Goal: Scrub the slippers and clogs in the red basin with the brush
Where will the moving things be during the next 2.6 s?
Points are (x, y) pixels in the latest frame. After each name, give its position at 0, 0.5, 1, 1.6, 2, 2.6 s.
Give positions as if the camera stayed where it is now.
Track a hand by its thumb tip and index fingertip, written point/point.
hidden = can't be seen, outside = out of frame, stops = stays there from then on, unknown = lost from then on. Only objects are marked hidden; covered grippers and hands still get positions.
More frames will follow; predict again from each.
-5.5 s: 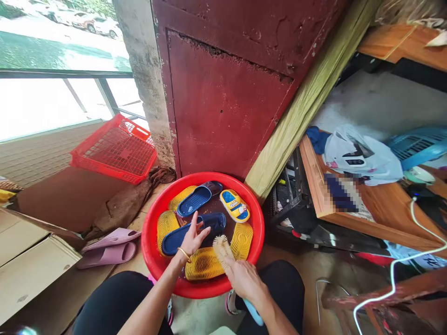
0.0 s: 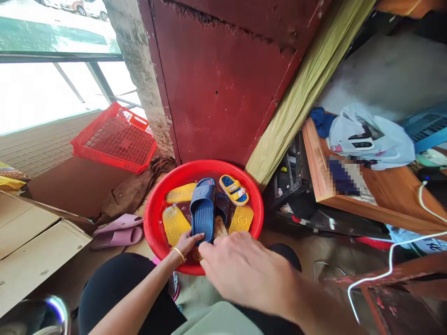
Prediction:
scrub brush with light blue handle: (221, 231) (221, 231) (221, 231) (236, 241) (220, 221) hidden
dark blue slide slipper: hidden (203, 210) (199, 211) (208, 216) (197, 197) (203, 223)

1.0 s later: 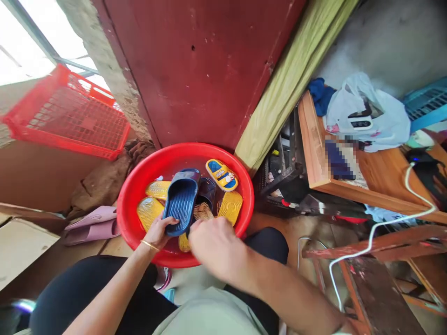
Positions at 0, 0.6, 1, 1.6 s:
scrub brush with light blue handle: (204, 216) (224, 231) (206, 210) hidden
dark blue slide slipper: (181, 202) (192, 207) (176, 186) (187, 214)
left hand: (178, 222)/(175, 214) (187, 218)/(186, 207) (178, 204)/(177, 196) (185, 221)/(184, 206)
right hand: (205, 235)/(203, 225) (238, 245)/(222, 231) (214, 228)/(207, 215) unknown

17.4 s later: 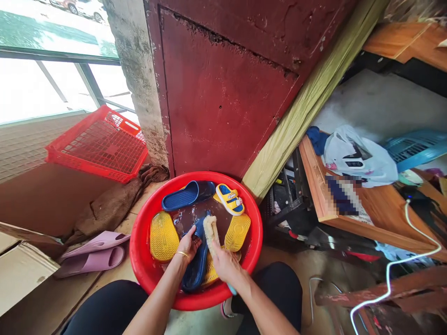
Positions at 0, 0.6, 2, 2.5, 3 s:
scrub brush with light blue handle: (213, 238) (211, 238) (207, 229) (213, 229) (209, 233)
left hand: (199, 225)/(199, 228) (210, 238)/(202, 241) (207, 238)/(204, 235) (211, 241)/(204, 244) unknown
right hand: (216, 258)/(212, 242) (218, 256)/(212, 239) (214, 246)/(210, 233) (221, 248)/(213, 233) (217, 252)/(210, 237)

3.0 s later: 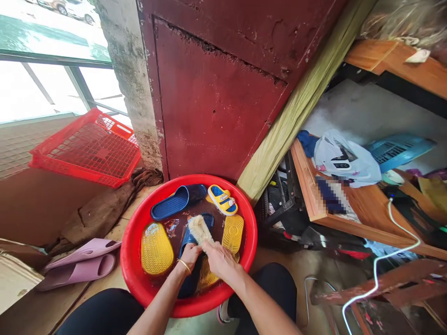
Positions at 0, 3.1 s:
scrub brush with light blue handle: (203, 236) (217, 220)
right hand: (212, 255)/(204, 240) (215, 232)/(214, 220)

